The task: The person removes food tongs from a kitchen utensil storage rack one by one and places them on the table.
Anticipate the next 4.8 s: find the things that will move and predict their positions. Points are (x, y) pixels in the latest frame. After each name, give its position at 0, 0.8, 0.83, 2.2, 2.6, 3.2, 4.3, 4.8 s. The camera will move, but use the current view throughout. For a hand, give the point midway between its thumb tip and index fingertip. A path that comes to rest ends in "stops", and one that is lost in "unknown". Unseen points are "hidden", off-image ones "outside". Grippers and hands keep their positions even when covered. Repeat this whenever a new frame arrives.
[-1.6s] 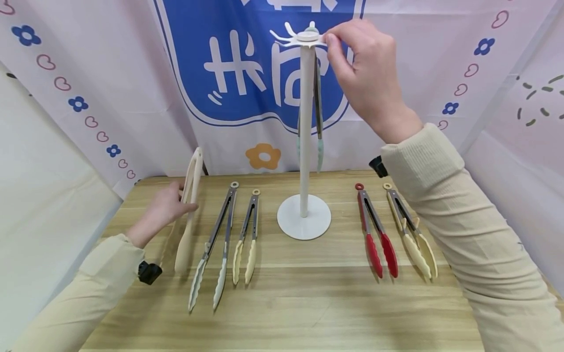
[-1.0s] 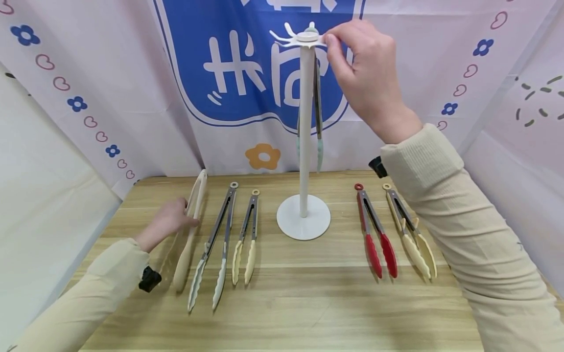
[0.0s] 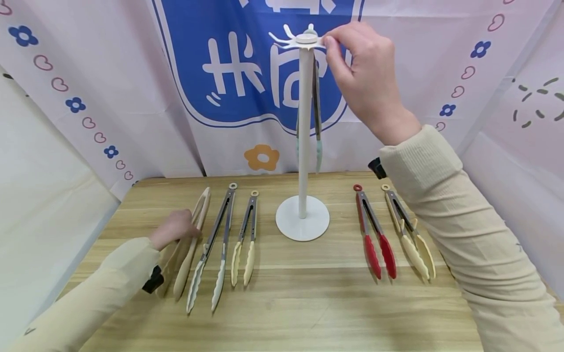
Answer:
left hand: (189, 233) (189, 230) (189, 228) (208, 193) (219, 190) (223, 190) (255, 145) (261, 132)
right hand: (317, 43) (317, 42) (317, 42) (295, 52) (291, 51) (293, 51) (305, 44) (313, 41)

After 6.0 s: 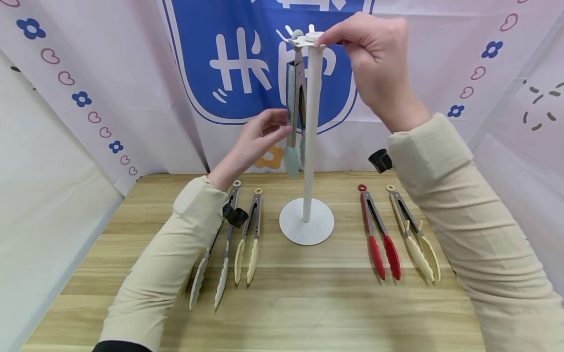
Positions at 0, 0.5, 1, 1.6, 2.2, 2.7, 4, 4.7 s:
mint green tongs: (294, 109) (293, 110) (295, 113) (295, 114) (293, 115) (290, 113) (261, 105) (229, 115)
left hand: (282, 122) (285, 120) (288, 121) (292, 123) (290, 123) (287, 121) (260, 113) (229, 119)
right hand: (326, 34) (331, 38) (336, 34) (337, 35) (331, 39) stops

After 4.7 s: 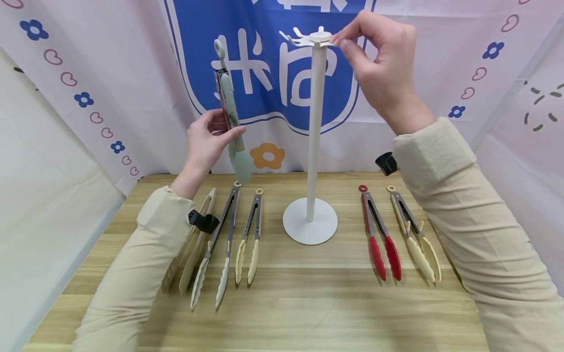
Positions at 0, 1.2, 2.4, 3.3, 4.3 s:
mint green tongs: (231, 115) (182, 147) (158, 198) (163, 225) (171, 231)
left hand: (231, 120) (181, 145) (158, 190) (162, 223) (170, 226)

